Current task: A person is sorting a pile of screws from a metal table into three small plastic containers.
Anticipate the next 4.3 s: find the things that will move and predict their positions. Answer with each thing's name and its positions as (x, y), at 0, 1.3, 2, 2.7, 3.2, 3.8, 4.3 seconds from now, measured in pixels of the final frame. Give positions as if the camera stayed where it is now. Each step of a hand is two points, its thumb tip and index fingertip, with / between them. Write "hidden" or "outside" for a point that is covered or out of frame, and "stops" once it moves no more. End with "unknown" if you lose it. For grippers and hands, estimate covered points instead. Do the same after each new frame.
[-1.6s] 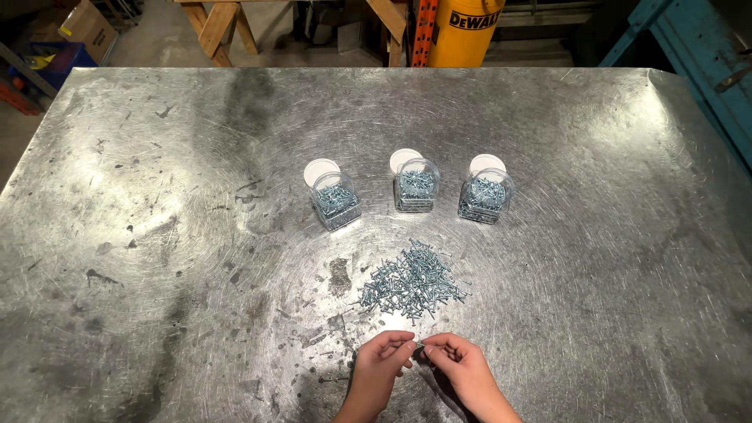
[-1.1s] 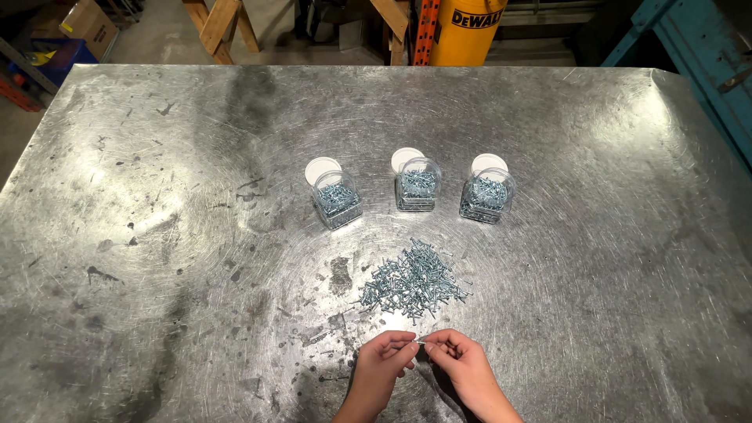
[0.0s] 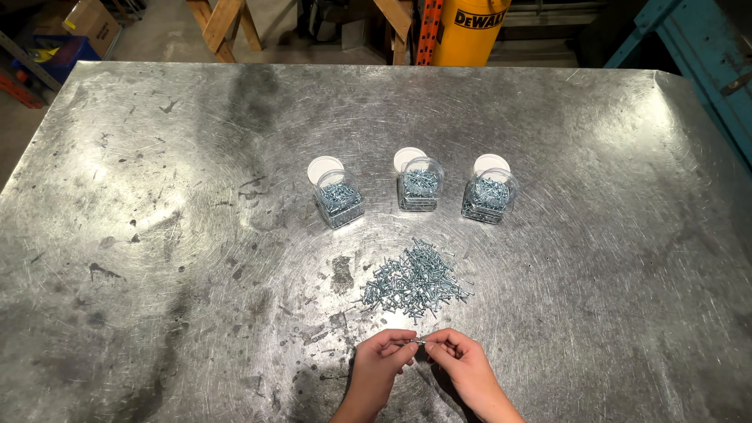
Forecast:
small silver screw: (421, 342) (419, 342) (444, 186) hidden hidden hidden hidden
small silver screw: hidden hidden hidden hidden (417, 318) (422, 321) (427, 345)
left hand: (414, 347)/(416, 338) (416, 345)/(414, 339) (405, 349)/(401, 344) (395, 345)/(389, 338) (401, 357)/(396, 350) (400, 360)/(402, 359) (419, 347)/(420, 346)
right hand: (427, 347)/(422, 345) (426, 346)/(425, 350) (447, 187)/(446, 190) (434, 212)/(435, 208) (415, 318)/(426, 326) (423, 322)/(425, 326) (424, 351)/(420, 343)

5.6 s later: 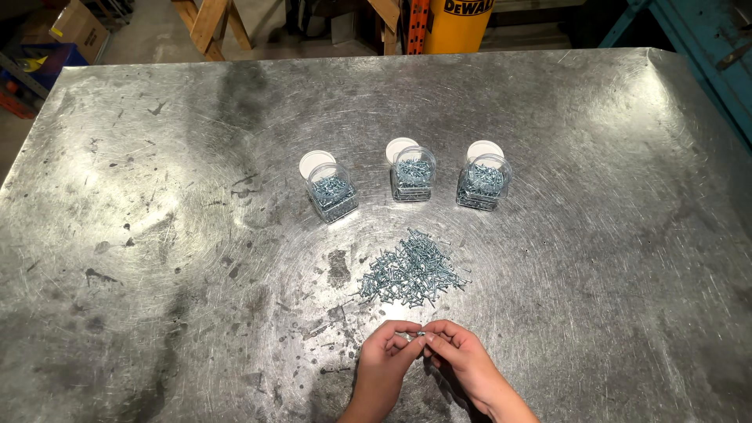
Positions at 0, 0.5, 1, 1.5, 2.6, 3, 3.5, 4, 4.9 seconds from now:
small silver screw: hidden hidden hidden hidden hidden hidden (428, 289) (418, 324) hidden
left hand: (426, 340)/(423, 332) (412, 335)/(412, 332) (416, 340)/(413, 336) (420, 342)/(415, 335) (404, 351)/(398, 342) (402, 353)/(399, 344) (399, 346)/(398, 341) (414, 326)/(415, 324) (342, 237)/(341, 239)
right hand: (427, 337)/(420, 335) (421, 341)/(417, 330) (425, 338)/(421, 330) (428, 339)/(425, 342) (496, 174)/(499, 167) (425, 291)/(430, 285) (429, 293)/(432, 293) (421, 332)/(420, 328) (430, 333)/(424, 322)

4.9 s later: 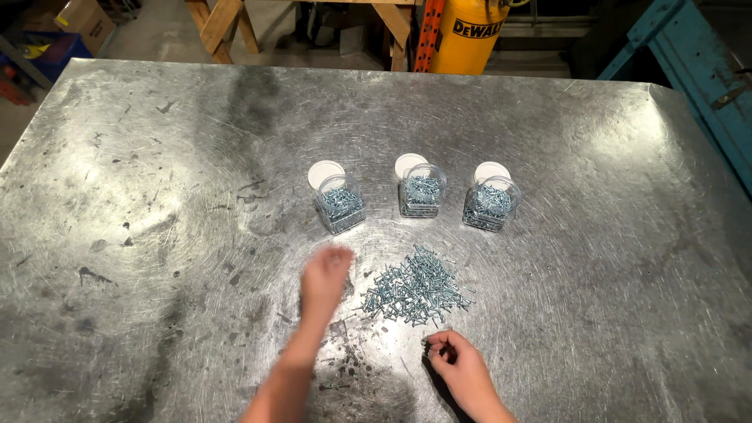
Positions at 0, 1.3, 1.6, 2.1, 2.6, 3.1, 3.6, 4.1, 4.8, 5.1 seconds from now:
small silver screw: hidden hidden (393, 295) (338, 190) hidden hidden hidden hidden hidden hidden
left hand: (352, 252)/(350, 254) (396, 298)/(400, 297) (388, 292)/(391, 291) (333, 194)/(337, 193) (354, 301)/(354, 307) (397, 346)/(397, 345) (407, 344)/(406, 340) (413, 237)/(409, 236) (408, 235)/(406, 241) (401, 332)/(401, 335)
right hand: (433, 355)/(427, 343) (438, 347)/(435, 342) (435, 348)/(431, 343) (423, 355)/(421, 349) (392, 362)/(408, 360) (405, 360)/(404, 359) (416, 348)/(415, 344) (436, 342)/(438, 332) (438, 328)/(447, 322) (438, 324)/(446, 322)

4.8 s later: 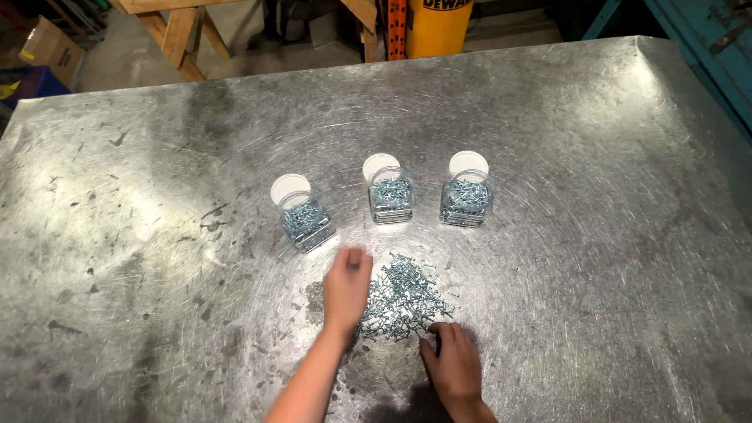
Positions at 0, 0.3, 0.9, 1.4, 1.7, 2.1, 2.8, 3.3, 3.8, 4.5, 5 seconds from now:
small silver screw: hidden (422, 333) (409, 347) (408, 357) (406, 359) (404, 368) (421, 231) hidden hidden hidden hidden
small silver screw: hidden hidden hidden hidden hidden hidden hidden hidden hidden (416, 317) (415, 210)
left hand: (369, 254)/(369, 259) (376, 356)/(378, 358) (402, 357)/(406, 350) (401, 359)/(404, 364) (409, 366)/(407, 372) (409, 373)/(408, 366) (390, 373)/(387, 361) (390, 378)/(385, 367) (392, 376)/(389, 364) (393, 379)/(392, 367) (391, 344)/(392, 338)
right hand: (421, 341)/(431, 332) (420, 338)/(428, 334) (418, 349)/(415, 348) (415, 361)/(412, 358) (410, 362)/(406, 361) (415, 366)/(413, 372) (420, 234)/(421, 238) (403, 193)/(406, 185) (414, 325)/(417, 315) (418, 319)/(419, 320) (415, 209)/(414, 217)

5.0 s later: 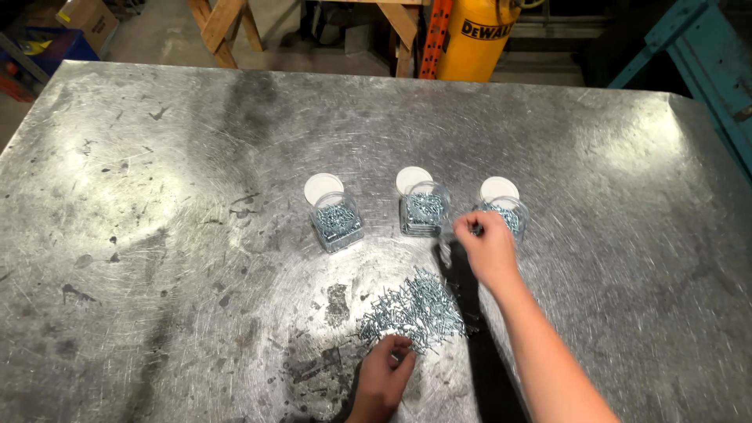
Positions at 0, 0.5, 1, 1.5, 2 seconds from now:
left hand: (413, 354)/(413, 349) (393, 349)/(395, 344) (395, 338)/(391, 341) (357, 285)/(357, 285) (334, 218)/(336, 217)
right hand: (457, 224)/(454, 231) (453, 269)/(453, 263) (425, 354)/(423, 344) stops

